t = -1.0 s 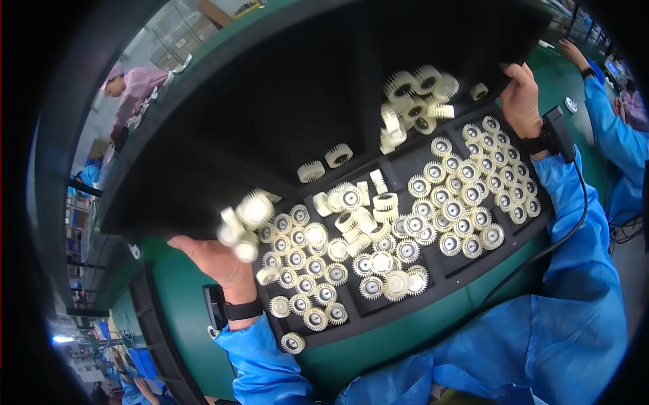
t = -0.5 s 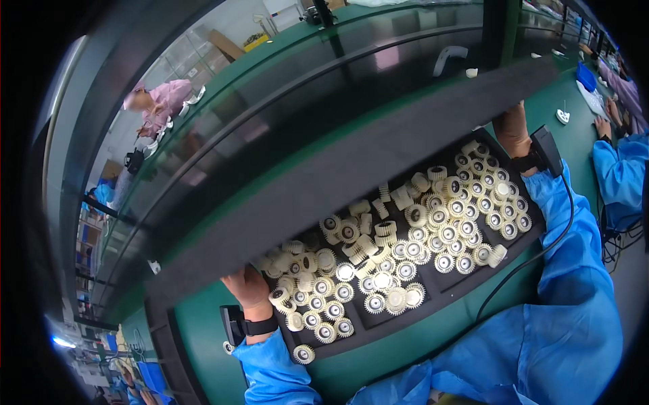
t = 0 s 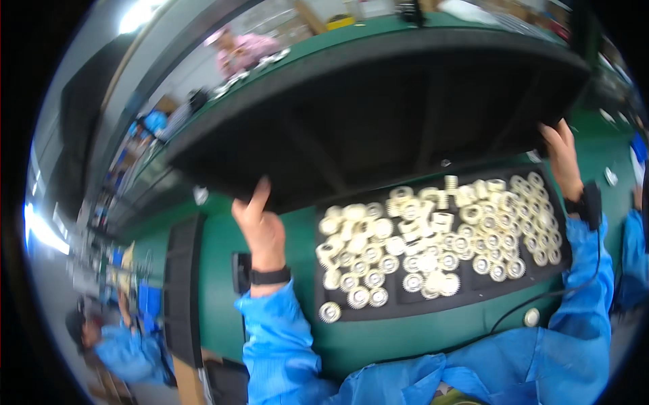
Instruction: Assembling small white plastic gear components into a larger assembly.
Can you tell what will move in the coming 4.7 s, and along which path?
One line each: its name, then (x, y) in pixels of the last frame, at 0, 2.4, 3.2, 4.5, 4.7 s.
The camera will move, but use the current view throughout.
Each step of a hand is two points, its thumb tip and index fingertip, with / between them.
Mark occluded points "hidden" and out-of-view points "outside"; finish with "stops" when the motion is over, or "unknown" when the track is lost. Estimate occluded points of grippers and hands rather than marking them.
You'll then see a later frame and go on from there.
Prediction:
black compartment tray: (380, 116) (233, 404) stops
left hand: (265, 180)/(255, 167) outside (305, 345)/(297, 327) (246, 279)/(240, 273) (252, 282)/(245, 273)
right hand: (544, 126)/(539, 107) (606, 163)/(593, 140) (529, 315)/(531, 301) (583, 335)/(583, 331) (584, 330)/(584, 324)

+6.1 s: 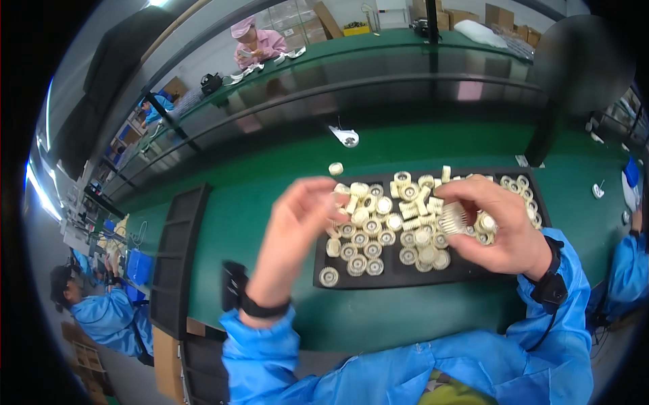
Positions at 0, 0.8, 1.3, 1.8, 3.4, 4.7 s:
cream plastic gear: (453, 218) (476, 162) hidden hidden hidden hidden
cream plastic gear: (336, 168) (336, 168) (331, 171) hidden (430, 176) (414, 203)
white plastic housing with wire: (347, 137) (322, 122) (267, 195) (278, 184) (379, 191) (400, 205)
left hand: (336, 195)/(338, 185) (330, 112)/(328, 123) (268, 175)/(280, 184) (277, 179)/(289, 178) (358, 188)/(381, 178) (389, 207)/(403, 194)
right hand: (455, 237)/(446, 202) (476, 172)/(468, 152) (339, 169)/(353, 160) (334, 164)/(342, 153) (441, 183)/(419, 164) (424, 217)/(415, 193)

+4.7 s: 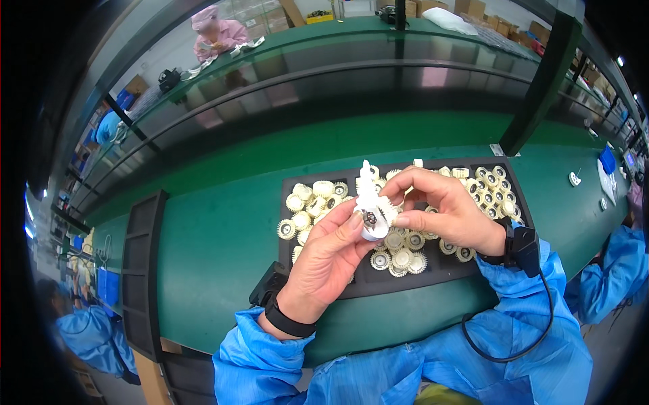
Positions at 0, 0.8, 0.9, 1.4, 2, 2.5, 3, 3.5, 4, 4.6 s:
cream plastic gear: (386, 210) (383, 224) (382, 222) (400, 212) (396, 207) (390, 211) (386, 226) (300, 146) (456, 130) (456, 130)
white plastic housing with wire: (370, 210) (378, 218) (376, 217) (398, 198) (394, 194) (385, 198) (381, 212) (295, 136) (455, 126) (455, 126)
left hand: (357, 214)/(372, 195) (369, 225)/(373, 208) (370, 225)/(372, 206) (387, 218)/(384, 201) (388, 220)/(381, 195) (373, 217)/(382, 194) (374, 222)/(380, 205) (287, 147)/(293, 139) (302, 138)/(294, 138) (388, 239)/(371, 207)
right hand: (398, 222)/(386, 195) (397, 239)/(385, 212) (395, 238)/(385, 211) (402, 231)/(396, 204) (396, 232)/(397, 205) (397, 223)/(388, 199) (392, 236)/(384, 210) (399, 230)/(383, 212) (396, 229)/(383, 209) (399, 203)/(375, 201)

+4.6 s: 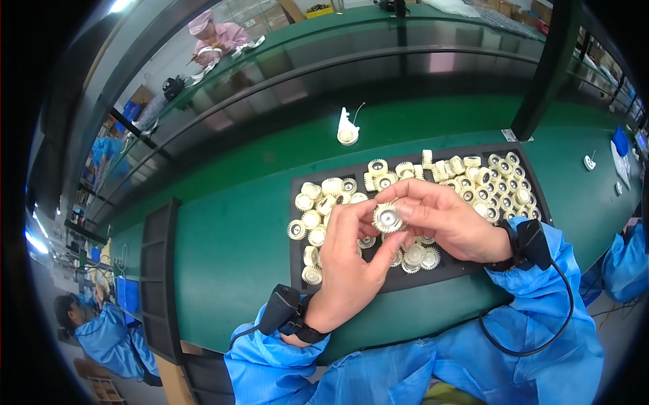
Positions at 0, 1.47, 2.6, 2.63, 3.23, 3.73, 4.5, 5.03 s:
cream plastic gear: hidden (480, 201) (485, 200) (484, 196) (479, 184) (462, 198) (463, 198) (468, 196)
cream plastic gear: hidden hidden hidden hidden hidden (315, 237) (303, 225) (311, 218)
left hand: (396, 237)/(376, 205) (388, 251)/(382, 228) (390, 251)/(390, 236) (391, 251)/(391, 236) (380, 255)/(380, 237) (310, 240)/(301, 224) (301, 232)/(306, 214) (295, 217)/(320, 203)
right hand: (404, 201)/(380, 199) (541, 124)/(524, 121) (486, 212)/(480, 196) (487, 208)/(482, 193) (492, 188)/(472, 173) (480, 212)/(468, 194) (478, 213)/(468, 198) (480, 212)/(470, 199)

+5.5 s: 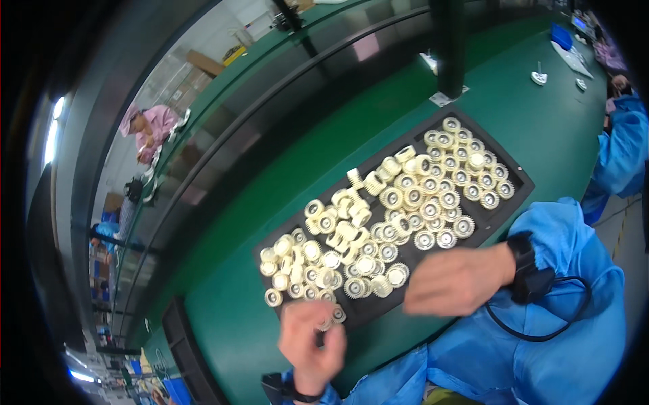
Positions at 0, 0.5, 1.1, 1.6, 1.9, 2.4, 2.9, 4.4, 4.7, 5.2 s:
left hand: (337, 322)/(330, 310) (424, 344)/(424, 321) (428, 339)/(431, 299) stops
right hand: (433, 307)/(419, 306) (411, 348)/(412, 338) (412, 339)/(412, 331) (411, 334)/(410, 328) (411, 332)/(409, 328) (409, 331)/(407, 326) (409, 331)/(405, 327) (412, 331)/(404, 328) (409, 331)/(401, 328) (596, 59)/(591, 53)

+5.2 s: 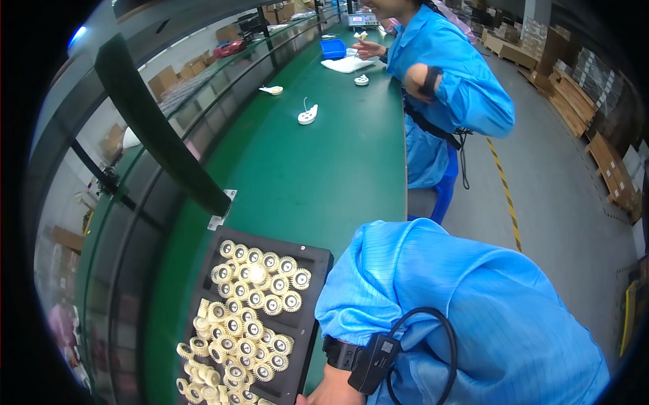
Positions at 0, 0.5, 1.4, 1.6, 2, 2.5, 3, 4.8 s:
cream plastic gear: hidden hidden (275, 394) (275, 394) (275, 394) (275, 394) (273, 396) (207, 387)
left hand: outside/(310, 403) outside/(306, 404) outside/(319, 390) outside/(316, 397) outside/(319, 393) outside unknown
right hand: (343, 43)/(338, 41) (312, 37)/(309, 34) outside outside outside outside outside outside/(191, 395)

